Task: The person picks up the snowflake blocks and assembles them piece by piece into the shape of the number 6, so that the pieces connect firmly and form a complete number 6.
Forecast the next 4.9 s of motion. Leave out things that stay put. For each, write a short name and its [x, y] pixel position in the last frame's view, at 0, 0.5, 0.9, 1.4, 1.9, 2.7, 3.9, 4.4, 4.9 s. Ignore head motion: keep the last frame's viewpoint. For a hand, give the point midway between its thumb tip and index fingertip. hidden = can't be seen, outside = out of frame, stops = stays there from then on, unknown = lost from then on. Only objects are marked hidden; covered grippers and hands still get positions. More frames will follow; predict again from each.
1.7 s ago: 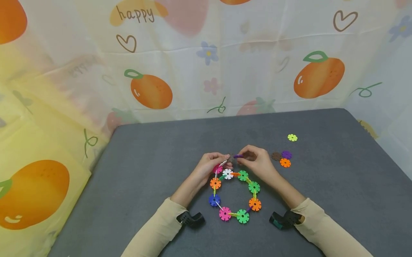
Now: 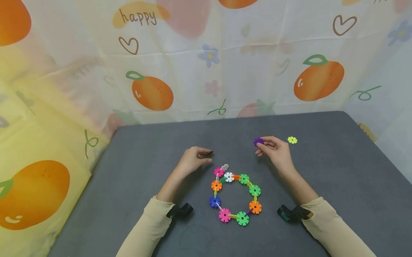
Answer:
multicolored snowflake block assembly: [235, 198] [235, 198] [238, 195] [238, 195] [240, 197] [240, 198] [242, 202] [242, 202] [240, 200]
purple snowflake block: [259, 142] [248, 151] [243, 156] [244, 156] [246, 153] [247, 160] [240, 164] [240, 165] [232, 162]
left hand: [209, 156] [214, 170] [221, 162] [227, 162] [230, 163] [233, 166] [230, 167] [230, 166] [224, 163]
right hand: [253, 143] [244, 150] [239, 153] [240, 152] [245, 152] [245, 159] [236, 162] stops

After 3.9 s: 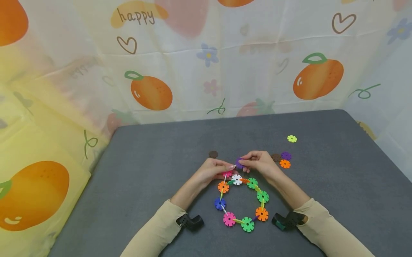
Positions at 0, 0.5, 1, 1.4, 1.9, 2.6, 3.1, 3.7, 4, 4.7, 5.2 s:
brown snowflake block: [213, 154] [213, 154] [213, 154] [213, 154] [213, 154] [213, 154] [218, 154] [233, 163] [235, 161] [244, 161] [246, 161]
left hand: [230, 167] [230, 165] [223, 162] [226, 166] [224, 161] [208, 152] [212, 155] [225, 160] [224, 160] [228, 164] [226, 166]
right hand: [235, 161] [234, 160] [234, 158] [234, 162] [234, 158] [235, 159] [235, 158] [234, 162] [236, 161] [241, 156] [243, 155]

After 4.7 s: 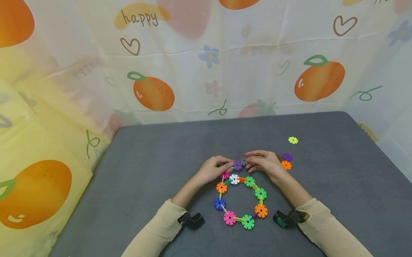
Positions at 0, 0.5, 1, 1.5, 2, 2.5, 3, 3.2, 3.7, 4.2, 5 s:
right hand: [242, 156] [244, 156] [236, 163] [235, 163] [234, 162] [246, 157] [240, 161] [238, 164] [237, 165] [235, 168] [253, 150]

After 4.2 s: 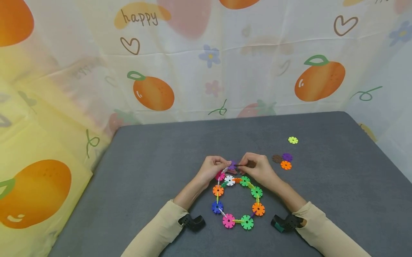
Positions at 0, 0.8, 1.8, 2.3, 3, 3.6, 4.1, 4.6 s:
brown snowflake block: [277, 158] hidden [276, 158] [254, 159] [243, 162] stops
right hand: [235, 168] [253, 150] [273, 159] [249, 156] [240, 160] stops

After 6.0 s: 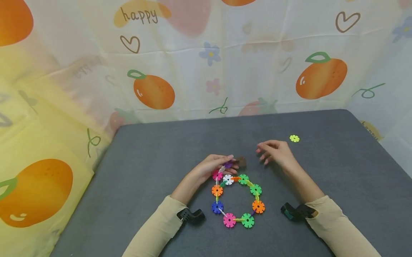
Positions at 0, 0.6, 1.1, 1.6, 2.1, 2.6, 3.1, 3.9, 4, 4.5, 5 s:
brown snowflake block: [241, 161] [241, 163] [241, 163] [239, 164] [250, 157] [243, 161] [239, 164] [237, 164] [237, 162] [234, 162] [233, 162]
right hand: [254, 145] [296, 134] [262, 141] [235, 163] [244, 157] [239, 160] [238, 161] [235, 159] [237, 157] [283, 134] [291, 137]

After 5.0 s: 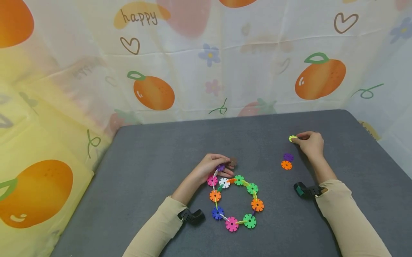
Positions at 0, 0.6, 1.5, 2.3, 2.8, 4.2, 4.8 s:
yellow-green snowflake block: [293, 138] [264, 145] [238, 163] stops
right hand: [291, 138] [260, 144] [236, 166] [233, 164] [233, 163] [279, 157] [283, 164]

